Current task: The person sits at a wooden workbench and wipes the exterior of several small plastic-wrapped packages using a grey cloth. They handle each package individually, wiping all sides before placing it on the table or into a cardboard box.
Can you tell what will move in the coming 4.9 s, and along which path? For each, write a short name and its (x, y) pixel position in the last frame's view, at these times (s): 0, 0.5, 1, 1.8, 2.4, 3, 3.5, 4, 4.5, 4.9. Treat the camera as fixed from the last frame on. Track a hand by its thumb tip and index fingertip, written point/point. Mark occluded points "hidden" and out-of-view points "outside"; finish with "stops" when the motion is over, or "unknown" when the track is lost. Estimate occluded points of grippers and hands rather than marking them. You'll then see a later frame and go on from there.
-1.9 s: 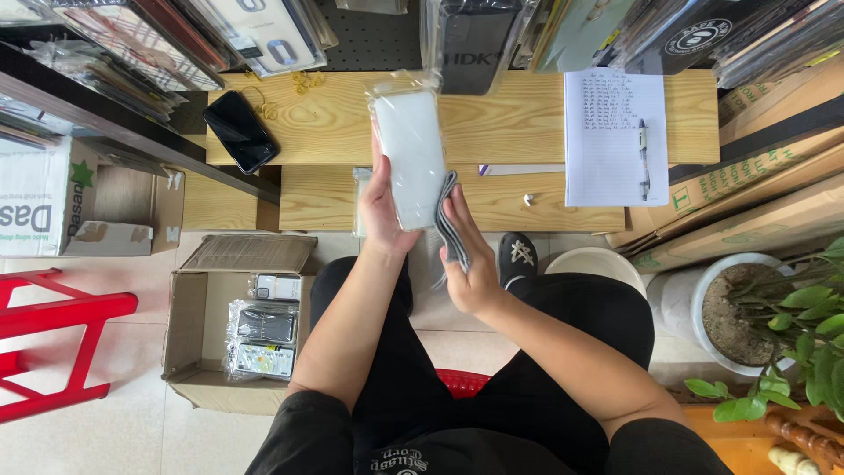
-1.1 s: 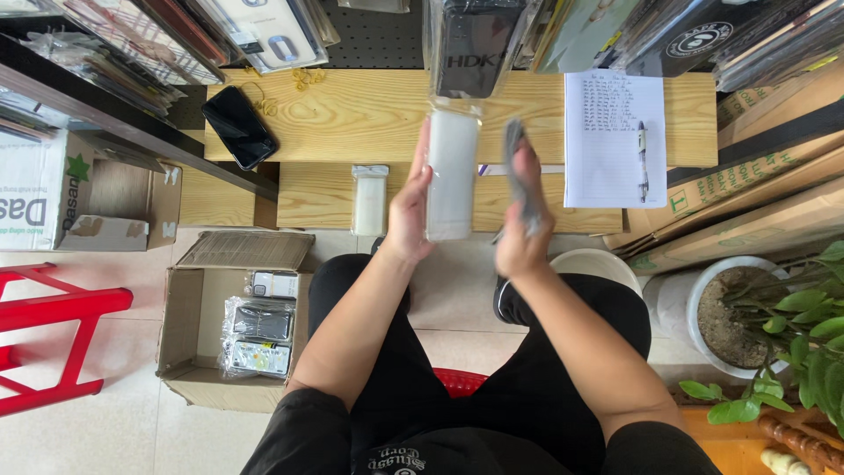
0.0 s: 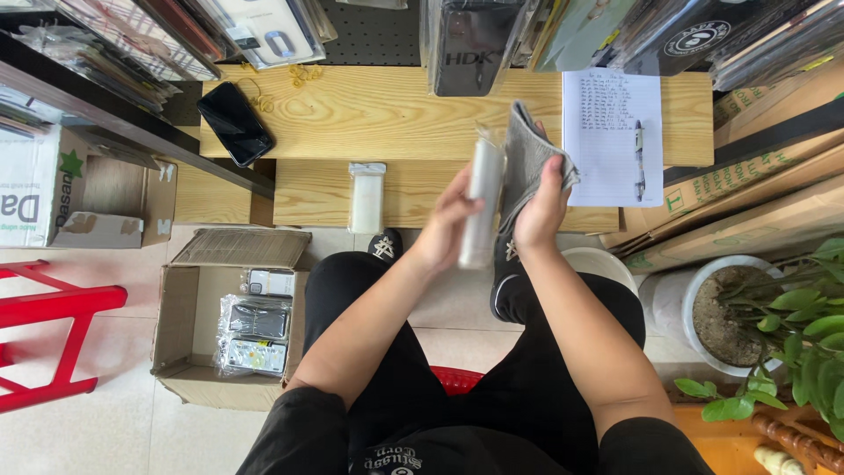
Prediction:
grey cloth: (530, 165) (434, 241) (506, 184) (473, 178) (509, 173) (463, 176) (469, 174) (508, 185) (472, 185) (493, 171)
wrapped phone case with printed label: (481, 201) (418, 160) (482, 220) (451, 196) (463, 201) (457, 234) (452, 232) (429, 191) (443, 207) (459, 233)
left hand: (485, 207)/(481, 160) (400, 157)/(406, 127) (485, 208)/(483, 164) (467, 204)/(481, 197) (460, 207)/(483, 176) (462, 219)/(471, 187) (462, 216)/(474, 167) (414, 155)/(417, 131) (447, 187)/(453, 148) (468, 227)/(485, 185)
right hand: (552, 153)/(554, 137) (434, 275)/(421, 231) (524, 214)/(510, 158) (467, 208)/(462, 169) (521, 168)/(507, 174) (467, 212)/(455, 177) (475, 201)/(464, 171) (507, 178)/(496, 190) (468, 214)/(466, 171) (493, 184)/(488, 149)

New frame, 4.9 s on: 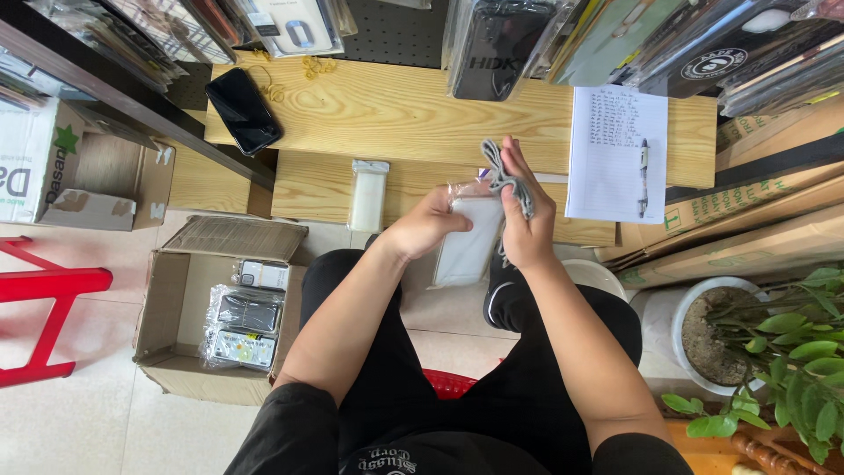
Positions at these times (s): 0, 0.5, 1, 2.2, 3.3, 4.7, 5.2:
grey cloth: (506, 178) (528, 197) (477, 196) (508, 174) (430, 233) (567, 167) (560, 163)
wrapped phone case with printed label: (467, 237) (434, 183) (442, 198) (467, 223) (427, 155) (460, 132) (465, 136)
left hand: (475, 232)/(495, 192) (422, 143)/(428, 149) (445, 153)/(444, 160) (474, 207)/(475, 151) (411, 148)/(420, 123) (475, 141)/(438, 111) (449, 192)/(450, 145)
right hand: (506, 191)/(504, 156) (529, 177)/(533, 171) (480, 225)/(470, 187) (516, 193)/(506, 165) (421, 284)/(407, 238) (614, 149)/(589, 139) (608, 146)/(583, 143)

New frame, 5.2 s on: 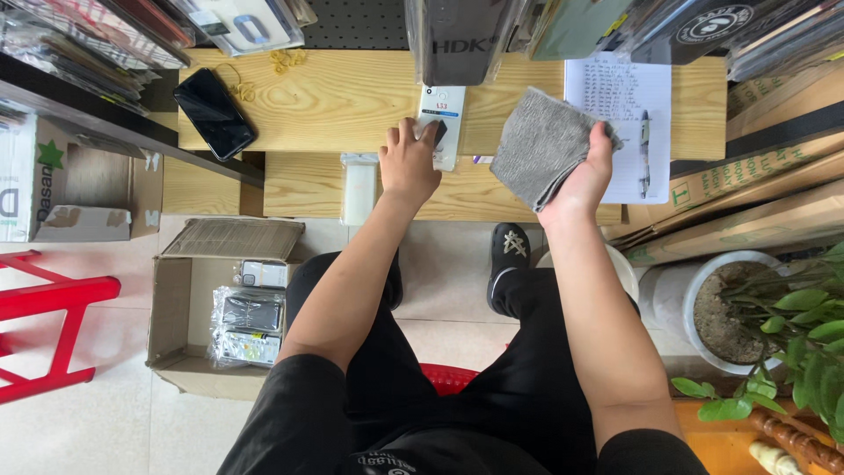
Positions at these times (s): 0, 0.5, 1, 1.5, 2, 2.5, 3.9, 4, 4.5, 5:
grey cloth: (545, 148) (532, 154) (484, 163) (472, 157) (494, 153) (456, 160) (542, 285) (534, 319) (549, 310) (479, 360)
clear phone case in hang-tab bag: (359, 189) (359, 189) (359, 189) (359, 189) (359, 189) (359, 189) (359, 189) (308, 184) (308, 228) (345, 433)
left hand: (436, 182)/(434, 132) (446, 181)/(433, 125) (473, 162)/(472, 145) (462, 156)/(451, 132) (455, 165)/(455, 111) (467, 163)/(461, 144) (356, 210)/(315, 180) (352, 216)/(309, 177) (346, 261)/(302, 220) (402, 401)/(359, 324)
right hand: (596, 127)/(569, 125) (575, 133)/(558, 132) (500, 155)/(500, 143) (498, 147)/(481, 148) (549, 124)/(526, 123) (492, 187)/(501, 126) (605, 286)/(585, 261) (593, 315)/(560, 287) (617, 313)/(580, 282) (530, 362)/(496, 337)

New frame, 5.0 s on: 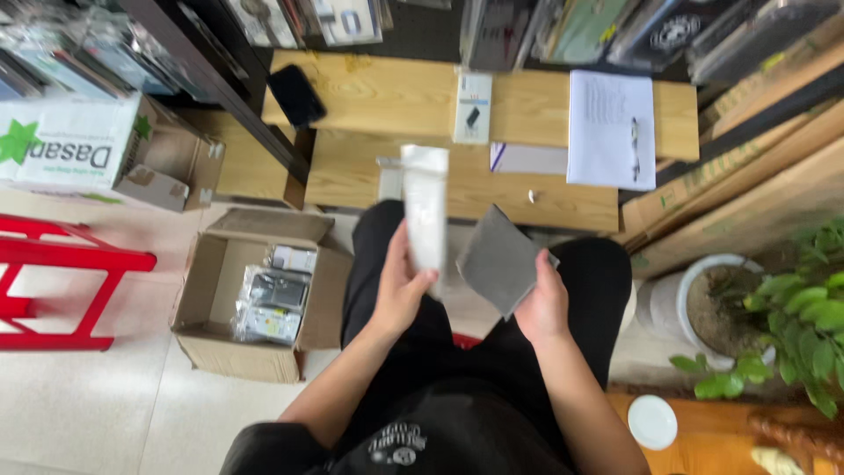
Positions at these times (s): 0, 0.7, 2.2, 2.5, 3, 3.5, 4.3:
grey cloth: (501, 260) (506, 220) (486, 232) (470, 268) (501, 282) (503, 272) (519, 258)
clear phone case in hang-tab bag: (425, 215) (474, 277) (469, 249) (459, 205) (435, 199) (435, 228) (435, 224)
left hand: (442, 273)/(406, 223) (484, 299)/(483, 232) (449, 254)/(468, 224) (442, 232)/(444, 196) (436, 223)/(417, 184) (466, 257)/(468, 246) (464, 259)/(460, 237)
right hand: (543, 254)/(515, 244) (471, 257)/(486, 208) (455, 285)/(450, 240) (446, 320)/(436, 282) (545, 254)/(508, 240) (526, 271)/(520, 235) (546, 254)/(513, 236)

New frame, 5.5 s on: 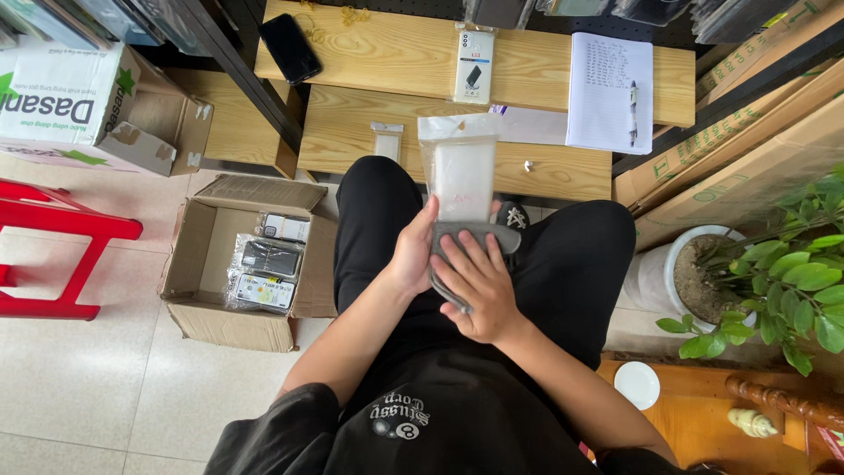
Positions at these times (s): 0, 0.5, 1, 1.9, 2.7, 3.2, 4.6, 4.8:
grey cloth: (472, 257) (512, 211) (516, 241) (524, 236) (465, 278) (520, 242) (503, 263) (489, 252)
clear phone case in hang-tab bag: (463, 178) (482, 263) (463, 211) (460, 242) (453, 221) (484, 256) (468, 259) (469, 286)
left hand: (443, 198)/(487, 196) (494, 267)/(505, 235) (459, 237)/(458, 195) (454, 254)/(478, 214) (452, 224)/(443, 182) (486, 264)/(481, 219) (493, 276)/(496, 228) (478, 269)/(493, 261)
right hand: (439, 316)/(430, 263) (493, 233)/(489, 187) (525, 303)/(496, 235) (549, 242)/(524, 203) (477, 324)/(455, 266) (559, 251)/(522, 201) (565, 296)/(506, 242) (507, 325)/(461, 262)

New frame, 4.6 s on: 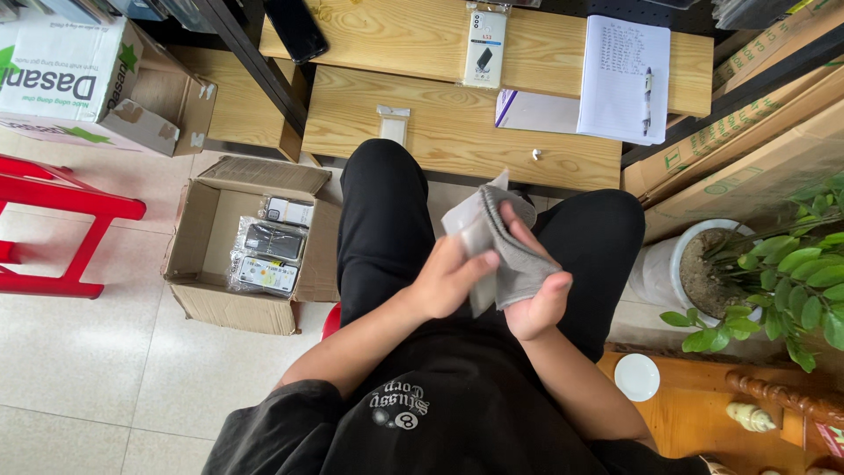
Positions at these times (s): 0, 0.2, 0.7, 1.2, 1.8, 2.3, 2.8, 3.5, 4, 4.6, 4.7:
grey cloth: (512, 248) (497, 237) (505, 246) (524, 245) (546, 225) (509, 226) (479, 230) (518, 248) (480, 230) (516, 248) (518, 246)
clear phone case in hang-tab bag: (475, 244) (474, 272) (473, 268) (473, 264) (452, 258) (460, 268) (452, 285) (461, 274) (454, 300) (459, 272) (461, 267)
left hand: (500, 262)/(505, 214) (484, 255)/(499, 247) (487, 271)/(504, 269) (471, 270)/(495, 251) (457, 250)/(474, 212) (472, 260)/(485, 211) (478, 263)/(490, 246) (471, 264)/(486, 213) (476, 265)/(489, 246) (473, 252)/(483, 230) (472, 246)/(482, 228)
right hand: (573, 283)/(515, 227) (514, 311)/(468, 247) (465, 322)/(435, 259) (547, 212)/(514, 208) (570, 237)/(557, 217) (495, 261)/(499, 222) (462, 288)/(453, 236) (523, 252)/(509, 218) (456, 283)/(443, 236) (520, 245)/(504, 217) (519, 239)/(502, 215)

